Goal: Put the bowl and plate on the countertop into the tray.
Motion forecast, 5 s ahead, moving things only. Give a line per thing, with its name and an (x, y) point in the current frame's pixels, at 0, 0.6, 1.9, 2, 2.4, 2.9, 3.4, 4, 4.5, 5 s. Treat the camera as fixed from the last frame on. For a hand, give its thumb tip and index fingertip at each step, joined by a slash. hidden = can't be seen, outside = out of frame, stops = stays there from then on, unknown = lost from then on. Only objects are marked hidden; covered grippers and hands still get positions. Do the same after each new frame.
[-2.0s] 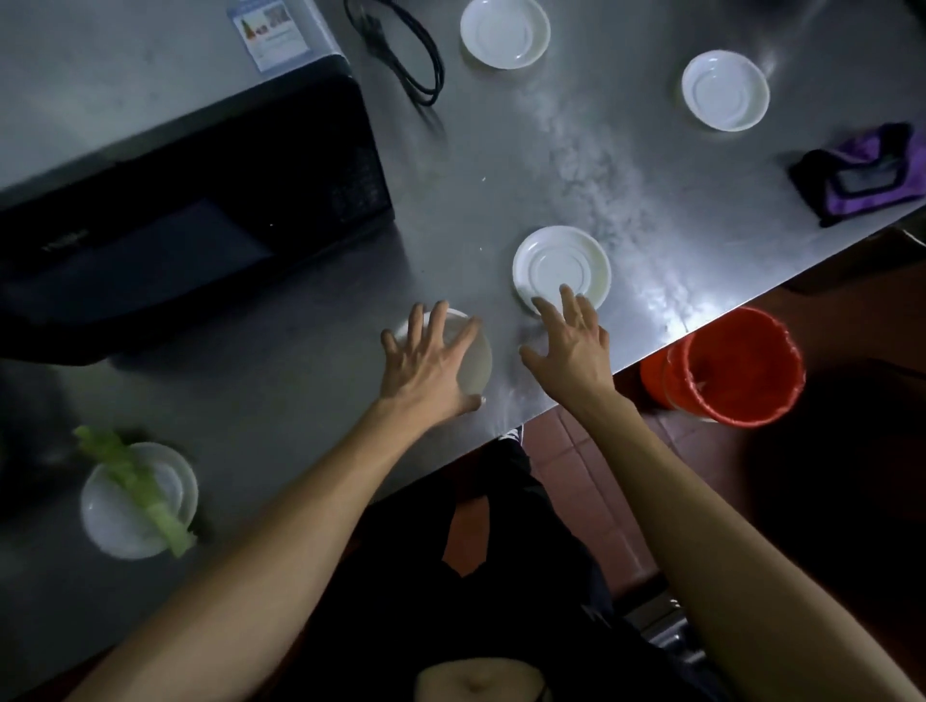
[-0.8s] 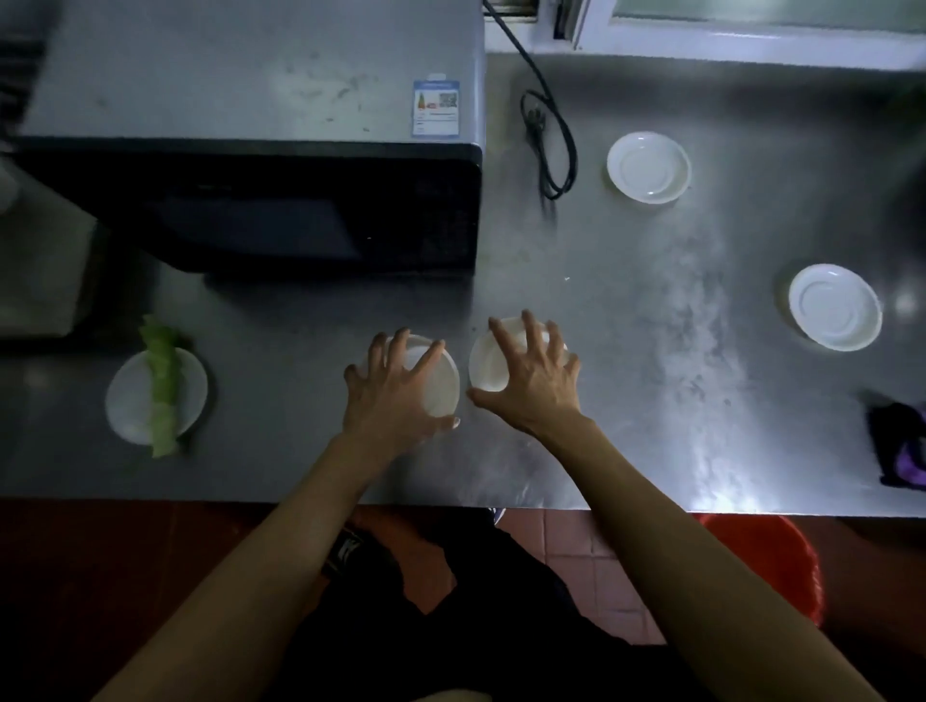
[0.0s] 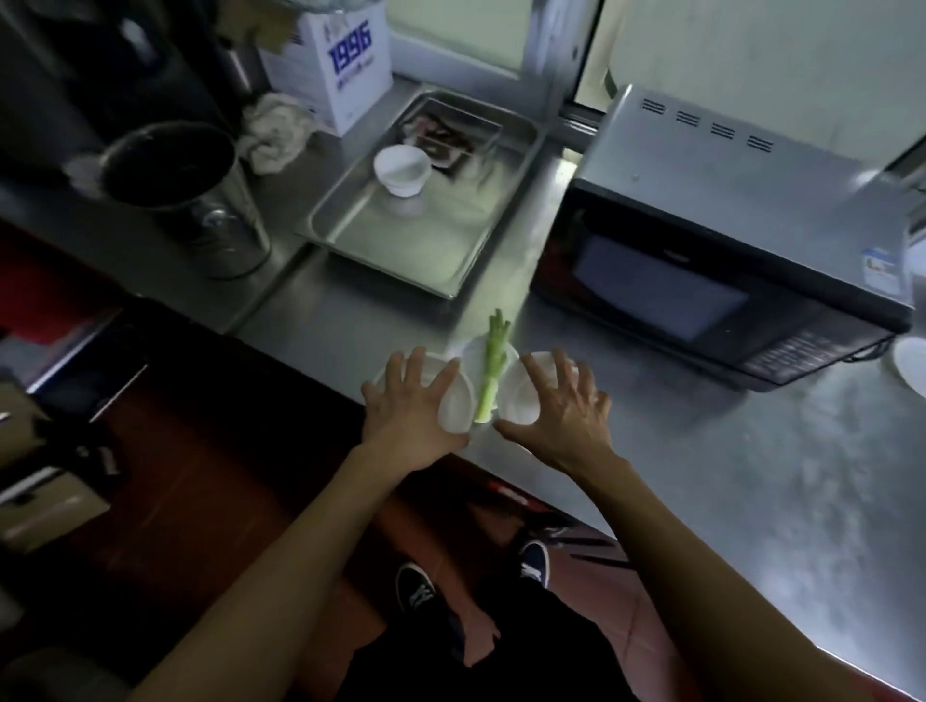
small white plate: (425, 402) (364, 321) (353, 204) (353, 205) (354, 204) (410, 222) (419, 235) stops
small white plate: (541, 395) (465, 301) (413, 222) (412, 222) (413, 218) hidden hidden hidden hidden hidden
left hand: (473, 435)/(456, 357) (408, 349)/(390, 278) (391, 222)/(378, 177) (389, 223)/(378, 180) (387, 224)/(378, 180) (431, 250)/(435, 201) (439, 266)/(446, 217) (442, 244)/(444, 207) (499, 269)/(514, 236) (661, 489)/(689, 443)
right hand: (494, 423)/(527, 354) (425, 333)/(453, 270) (378, 251)/(405, 209) (382, 252)/(407, 209) (390, 238)/(414, 202) (448, 233)/(467, 206) (456, 247)/(478, 221) (458, 249)/(480, 236) (521, 315)/(553, 303) (661, 540)/(703, 530)

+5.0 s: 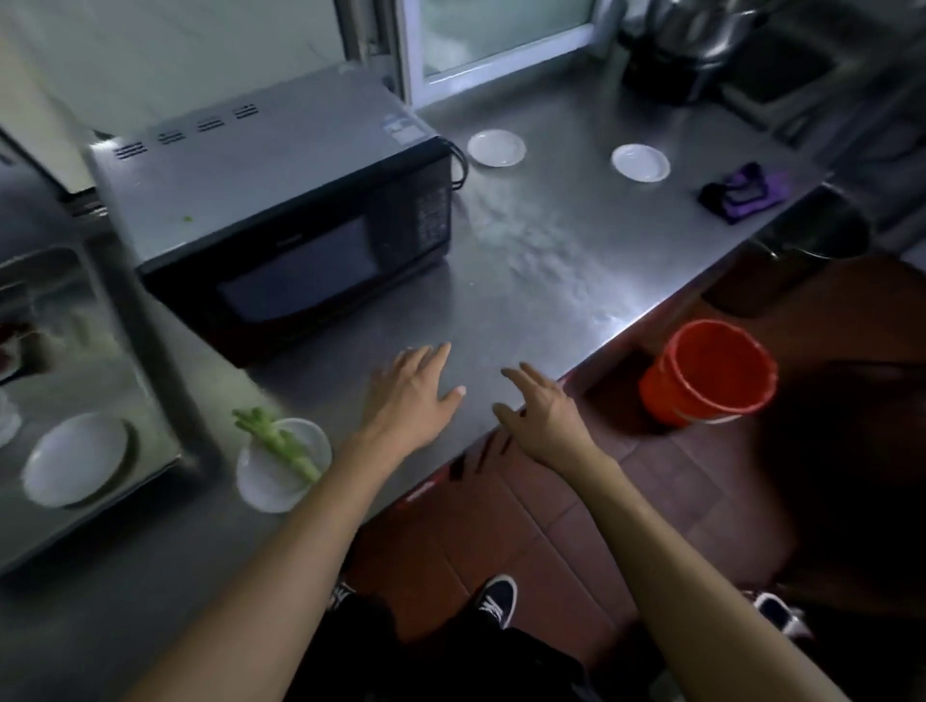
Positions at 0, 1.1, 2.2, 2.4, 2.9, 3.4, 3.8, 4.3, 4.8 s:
small white plate: (639, 162) (639, 162) (639, 162) (639, 162) (614, 160) (573, 146) (561, 144) (580, 130) (587, 127)
small white plate: (496, 148) (496, 148) (496, 148) (496, 148) (496, 148) (496, 148) (496, 146) (520, 135) (531, 141)
left hand: (460, 382)/(440, 337) (584, 244)/(570, 217) (606, 166)/(587, 157) (600, 162)/(581, 155) (576, 156)/(559, 149) (534, 150)/(505, 124) (528, 154)/(496, 127) (552, 145)/(522, 118) (567, 152)/(530, 114)
right hand: (495, 406)/(504, 369) (616, 260)/(625, 235) (622, 180)/(627, 144) (616, 176)/(620, 142) (596, 173)/(597, 146) (556, 161)/(557, 130) (545, 158)/(548, 127) (563, 143)/(563, 112) (570, 148)/(562, 108)

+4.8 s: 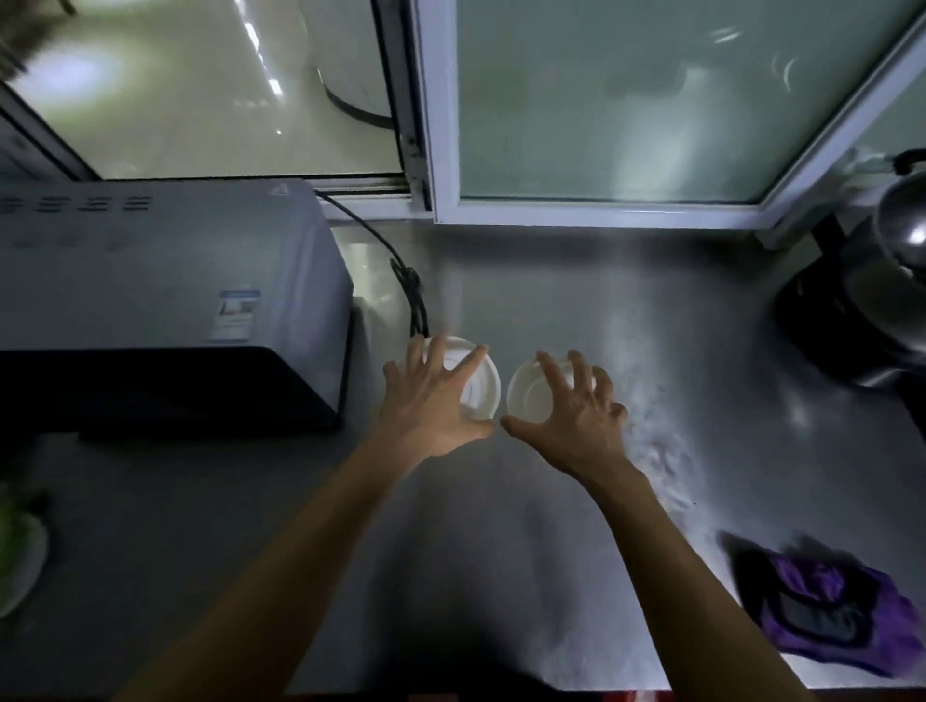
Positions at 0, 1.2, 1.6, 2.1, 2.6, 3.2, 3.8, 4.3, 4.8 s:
small white plate: (556, 400) outside outside outside outside outside outside outside outside
small white plate: (454, 381) outside outside outside outside outside outside outside outside
left hand: (494, 424)/(482, 342) outside outside outside outside outside outside outside outside
right hand: (502, 421)/(543, 352) outside outside outside outside outside outside outside outside

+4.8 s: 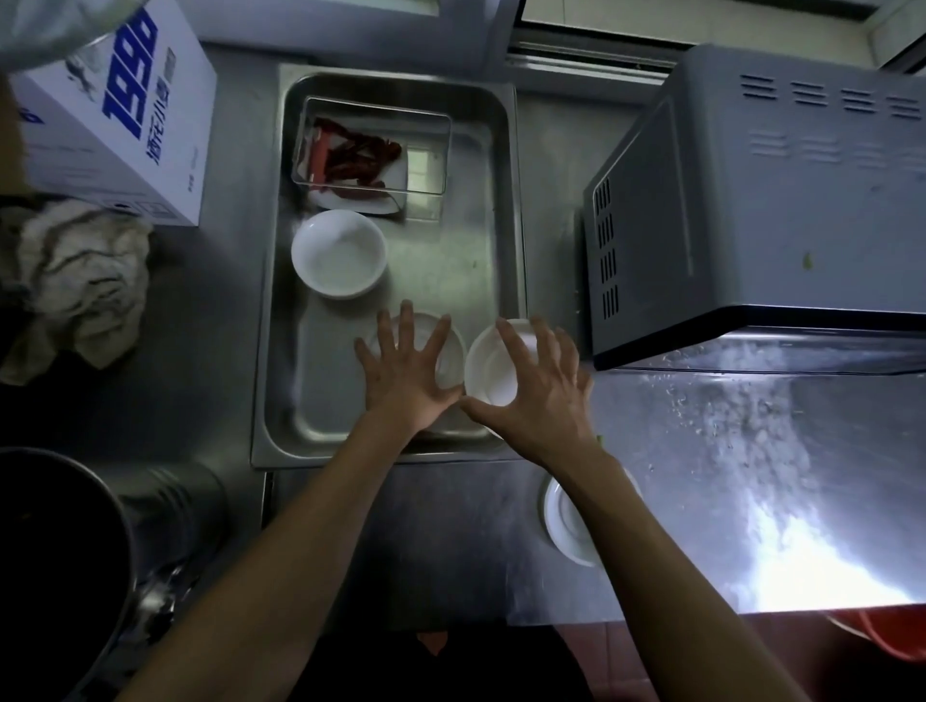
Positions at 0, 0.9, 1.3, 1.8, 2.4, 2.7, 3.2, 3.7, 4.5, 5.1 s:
small white plate: (518, 371) (412, 355) stops
small white plate: (584, 517) (584, 517) (584, 517) (584, 517) (584, 517) (584, 517) (584, 517) (596, 509) (625, 511) (498, 461)
green vegetable stalk: (601, 487) (601, 487) (601, 487) (601, 487) (601, 487) (600, 482) (607, 482) (693, 516) (732, 514) (600, 449)
left hand: (467, 387)/(445, 310) (329, 380)/(313, 341) (337, 387)/(326, 351) (385, 389)/(375, 345) (573, 490)/(580, 449) (575, 530)/(582, 497) (579, 545)/(582, 512) (623, 571)/(648, 488) (665, 582)/(681, 484) (554, 522)/(541, 421)
right hand: (461, 399)/(506, 319) (374, 402)/(387, 315) (372, 399)/(383, 320) (436, 388)/(453, 334) (613, 505)/(623, 472) (616, 533)/(615, 492) (618, 521)/(621, 483) (697, 546)/(705, 515) (728, 537)/(736, 505) (604, 484)/(608, 441)

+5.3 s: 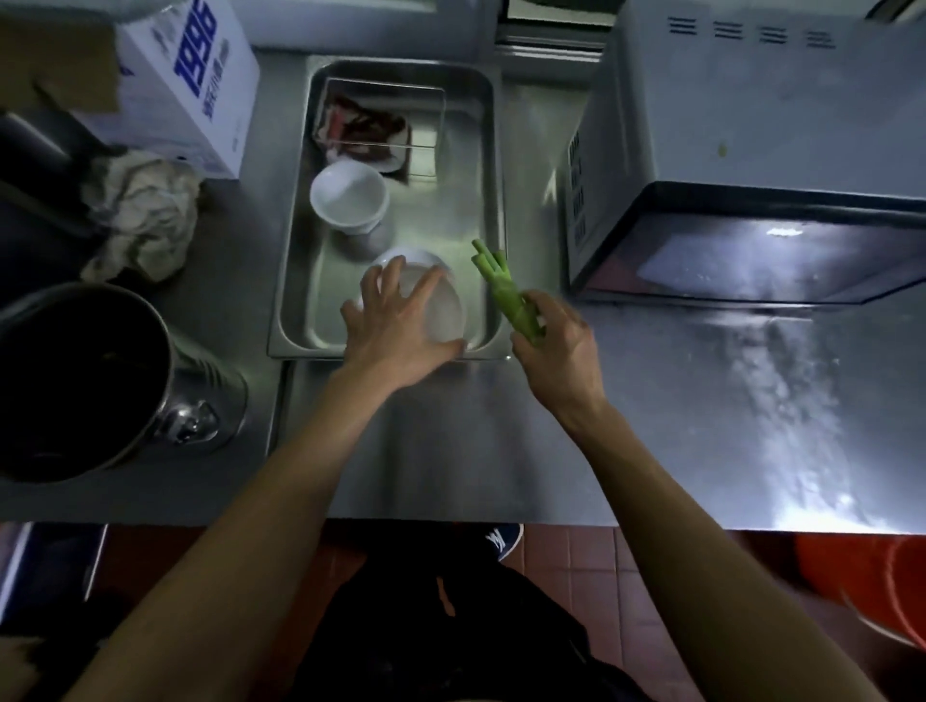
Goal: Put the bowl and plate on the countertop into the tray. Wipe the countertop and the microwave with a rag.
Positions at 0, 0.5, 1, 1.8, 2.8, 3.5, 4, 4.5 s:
small white plate: (412, 308) (403, 284) (414, 285) stops
green vegetable stalk: (511, 298) (475, 272) (469, 261) (442, 261) (420, 273) (407, 277) stops
left hand: (465, 346)/(438, 264) (431, 318)/(407, 241) (451, 314)/(436, 245) (426, 292)/(409, 247) (403, 291)/(405, 267) (535, 313)/(539, 270) (781, 503)/(799, 443) outside
right hand: (524, 335)/(521, 302) (475, 300)/(475, 263) (464, 273)/(471, 246) (441, 275)/(444, 242) (422, 272)/(431, 254) (573, 343)/(586, 314) (815, 533)/(834, 495) outside

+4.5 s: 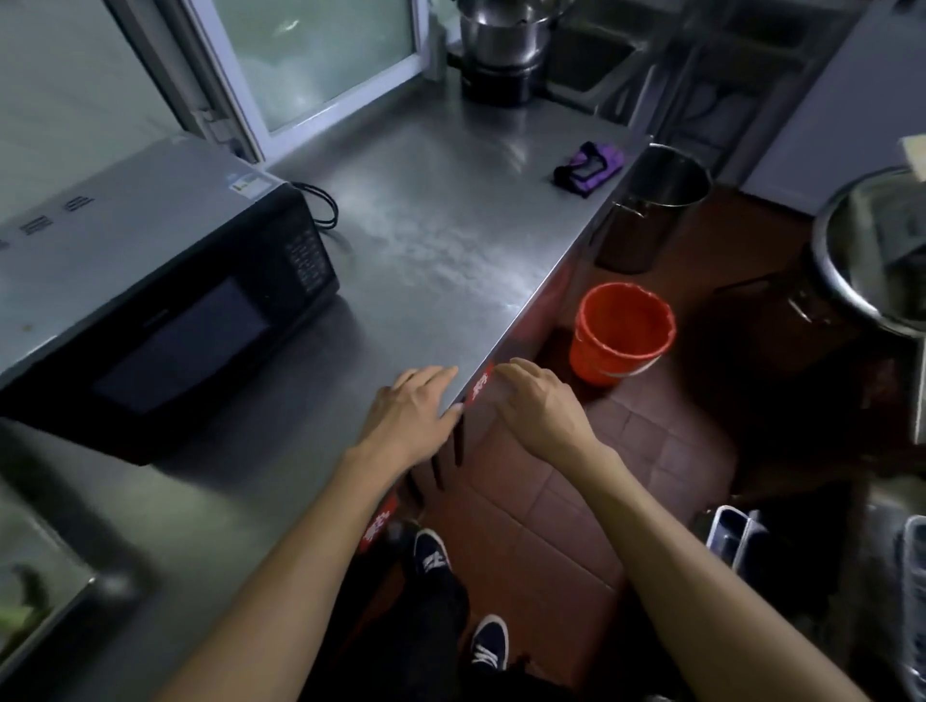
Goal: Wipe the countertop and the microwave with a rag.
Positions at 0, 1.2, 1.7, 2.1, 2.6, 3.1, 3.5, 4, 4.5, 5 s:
purple and black rag: (589, 168) (589, 168) (589, 168) (589, 168) (590, 163) (579, 173) (551, 181) (498, 213) (434, 263) (332, 242)
left hand: (457, 400)/(451, 361) (605, 213)/(598, 193) (582, 195)/(572, 182) (572, 174)/(562, 165) (581, 160)/(570, 154) (567, 166)/(552, 165) (550, 182)/(531, 182) (512, 231)/(488, 235) (463, 326)/(423, 324) (369, 350)/(324, 346)
right hand: (502, 399)/(494, 374) (644, 215)/(641, 199) (617, 195)/(610, 183) (599, 182)/(593, 165) (582, 179)/(579, 148) (578, 183)/(574, 172) (559, 191)/(549, 178) (514, 216)/(501, 214) (462, 279)/(435, 259) (360, 261)/(328, 245)

